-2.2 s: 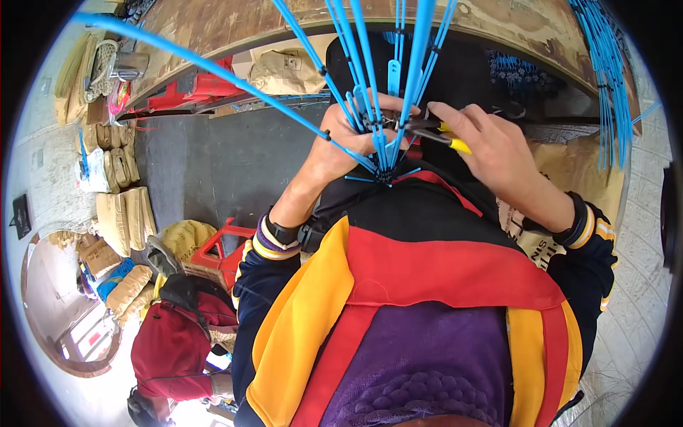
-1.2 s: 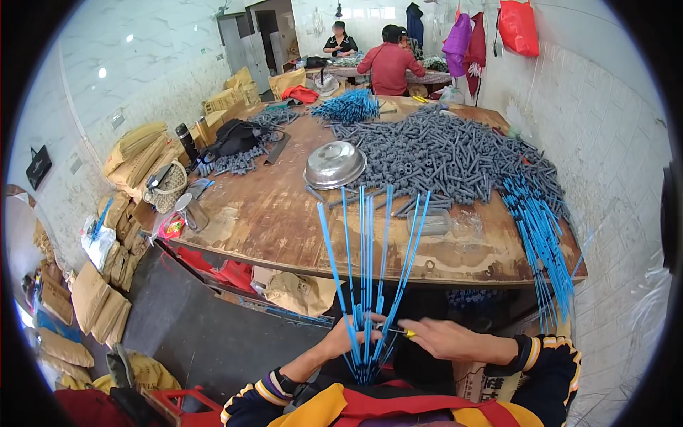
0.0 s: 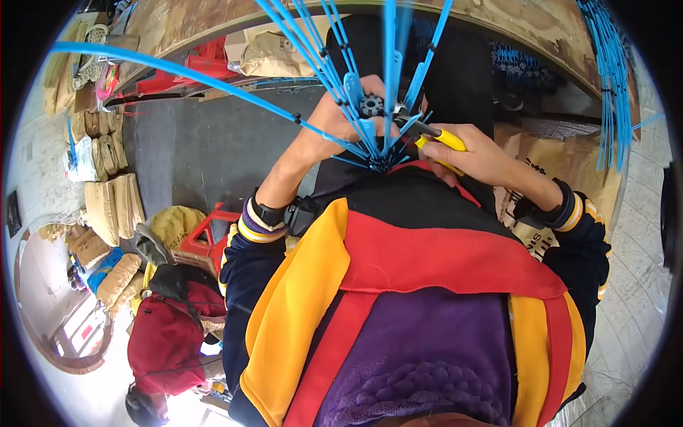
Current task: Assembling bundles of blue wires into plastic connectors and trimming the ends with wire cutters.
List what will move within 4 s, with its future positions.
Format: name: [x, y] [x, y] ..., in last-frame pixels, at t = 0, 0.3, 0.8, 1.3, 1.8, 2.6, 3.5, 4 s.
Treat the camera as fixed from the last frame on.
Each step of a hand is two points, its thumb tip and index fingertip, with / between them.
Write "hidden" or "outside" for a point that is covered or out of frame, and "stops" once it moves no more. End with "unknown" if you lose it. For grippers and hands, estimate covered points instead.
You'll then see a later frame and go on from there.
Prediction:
blue rib assembly with gray hub: [374, 101] [380, 101] [387, 98] [206, 30] [201, 6] outside stops
yellow-handled wire cutters: [431, 138] [441, 141] [453, 138] [517, 25] [536, 23] [567, 23] stops
left hand: [389, 133]/[387, 108] [401, 137]/[398, 113] [407, 137]/[400, 117] [237, 9]/[240, 21] outside [411, 22]/[423, 13] [469, 117]/[477, 115] [469, 87]/[476, 88]
right hand: [426, 149]/[425, 155] [436, 140]/[437, 162] [444, 145]/[466, 171] [526, 35]/[523, 24] [544, 14]/outside unknown

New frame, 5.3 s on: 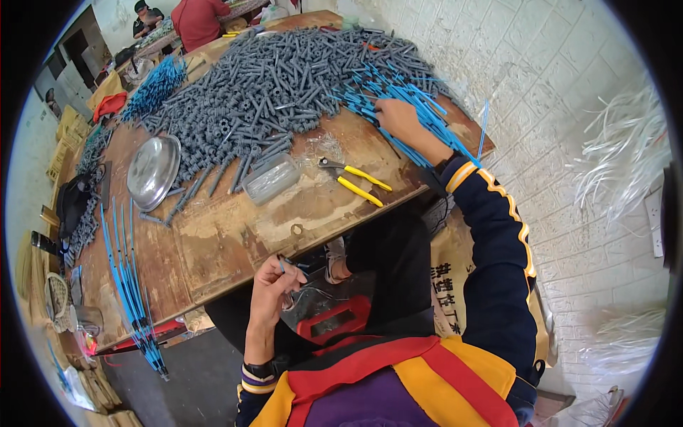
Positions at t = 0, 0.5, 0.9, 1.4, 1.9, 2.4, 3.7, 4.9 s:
bundle of blue black-tipped ribs: [393, 115] [252, 242] [234, 301] [273, 275] [255, 292] [234, 233] [232, 290] [233, 270]
left hand: [293, 269]/[290, 271] [239, 245]/[234, 226] [212, 313]/[209, 300] [275, 276]/[276, 270] [251, 273]/[250, 257] [242, 202]/[237, 185] [233, 277]/[224, 268] [217, 237]/[214, 224]
right hand: [381, 108]/[382, 103] [295, 243]/[281, 229] [389, 120]/[393, 119] [398, 87]/[405, 82] [394, 34]/[396, 27] [291, 217]/[282, 195] [258, 303]/[245, 268] [274, 223]/[270, 198]

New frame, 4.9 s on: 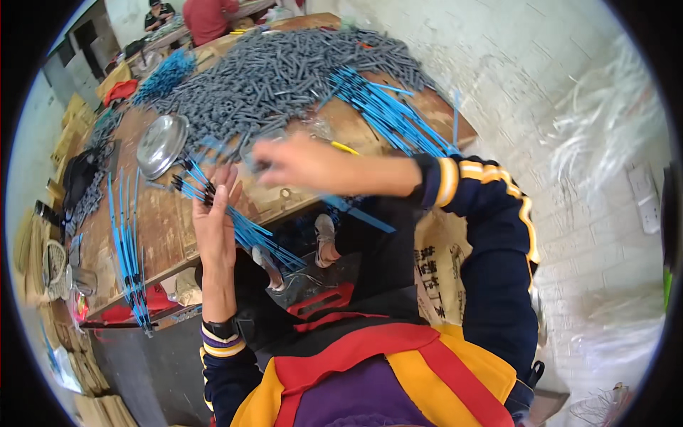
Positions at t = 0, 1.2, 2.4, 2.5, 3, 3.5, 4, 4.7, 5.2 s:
bundle of blue black-tipped ribs: [226, 213] [266, 196] [256, 209] [247, 211] [230, 236] [260, 251] [273, 244] [277, 249] [290, 280]
left hand: [217, 181]/[215, 172] [272, 163]/[270, 158] [258, 199]/[259, 190] [244, 190]/[245, 181] [234, 231]/[227, 205] [271, 246]/[275, 229] [285, 244]/[288, 229] [285, 242]/[290, 231] [295, 275]/[304, 268]
right hand: [267, 172]/[266, 152] [302, 185]/[297, 176] [384, 57]/[382, 54] [350, 52]/[346, 48] [252, 215]/[247, 214] [292, 199]/[284, 201] [279, 156]/[272, 153] [275, 146]/[272, 141] [303, 252]/[282, 247]

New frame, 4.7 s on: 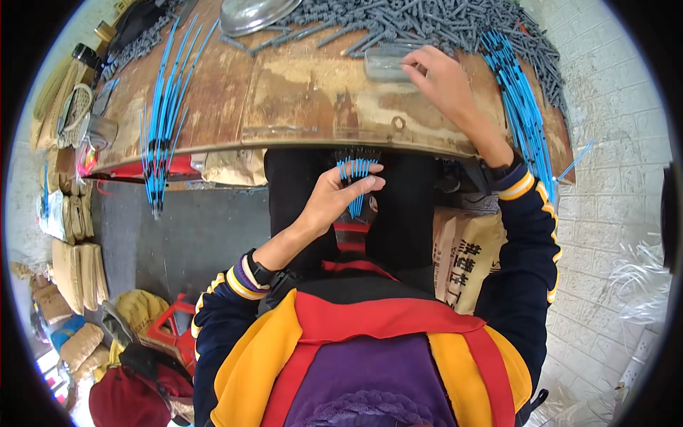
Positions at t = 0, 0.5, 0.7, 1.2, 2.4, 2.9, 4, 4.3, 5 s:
bundle of blue black-tipped ribs: [356, 179] [353, 218] [355, 220] [358, 219] [360, 220] [360, 220] [366, 221] [365, 221] [372, 162]
thin metal wire: hidden [362, 190] [360, 196] [362, 198] [359, 199] [357, 200] [358, 202] [357, 203] [382, 160]
left hand: [371, 176]/[380, 166] [363, 217]/[373, 212] [365, 217]/[376, 213] [368, 217]/[379, 214] [371, 221]/[382, 215] [370, 221]/[382, 216] [378, 224]/[389, 220] [378, 225]/[389, 221] [387, 172]/[398, 161]
right hand: [408, 66]/[406, 59] [392, 202]/[373, 186] [398, 213]/[379, 195] [403, 217]/[382, 198] [404, 215]/[383, 200] [399, 215]/[381, 199] [395, 208]/[381, 197] [393, 211]/[375, 199] [401, 67]/[402, 62]

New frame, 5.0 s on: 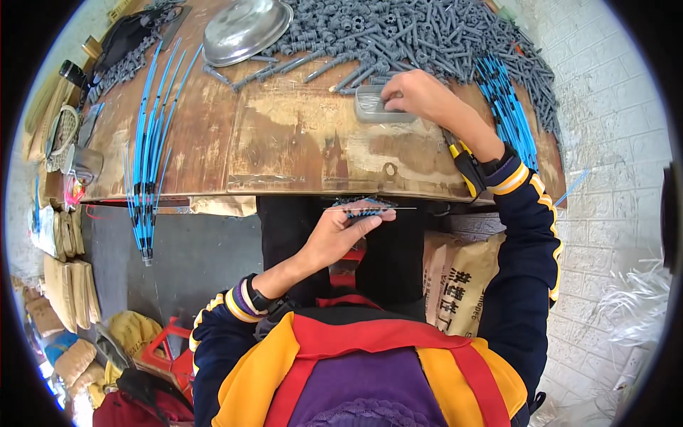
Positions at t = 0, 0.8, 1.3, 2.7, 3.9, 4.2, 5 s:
bundle of blue black-tipped ribs: [361, 210] [344, 190] [347, 185] [348, 183] [348, 183] [349, 181] [352, 179]
thin metal wire: [370, 208] [350, 181] [342, 178] [339, 164] stops
left hand: [376, 222]/[387, 209] [361, 208]/[373, 197] [361, 201]/[373, 192] [363, 196]/[375, 187] stops
right hand: [391, 102]/[391, 95] [418, 198]/[409, 184] [405, 192]/[387, 166] [403, 170]/[389, 157] [401, 166]/[382, 152] stops

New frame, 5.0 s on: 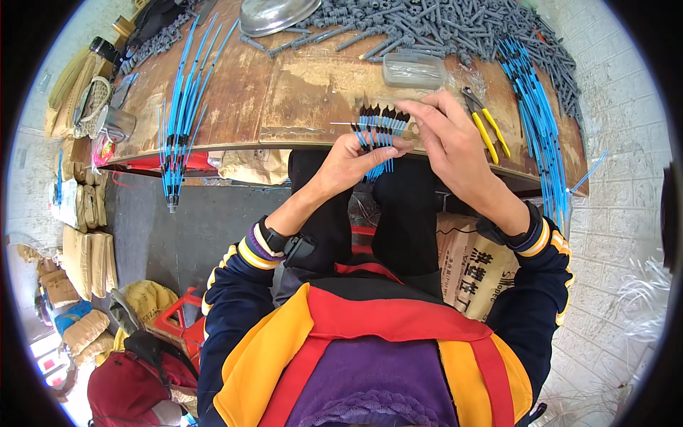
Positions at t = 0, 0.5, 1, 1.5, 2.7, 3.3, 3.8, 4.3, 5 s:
bundle of blue black-tipped ribs: [380, 136] [380, 135] [382, 137] [383, 137] [381, 136] [382, 140] [385, 104] [374, 180] [370, 139]
thin metal wire: hidden hidden hidden hidden [419, 107] [400, 106] hidden hidden [367, 87]
left hand: [391, 152]/[405, 144] [393, 151]/[405, 144] [393, 152]/[407, 146] [393, 151]/[406, 145] [394, 150]/[408, 143] [400, 150]/[413, 142] [424, 72]/[439, 58] [385, 209]/[396, 204] [353, 153]/[357, 137]
right hand: [423, 122]/[404, 104] [422, 120]/[402, 103] [425, 119]/[404, 101] [438, 119]/[426, 101] [454, 119]/[447, 107] [448, 100]/[429, 81] [420, 134]/[356, 138] [403, 158]/[361, 158] [363, 114]/[359, 109]

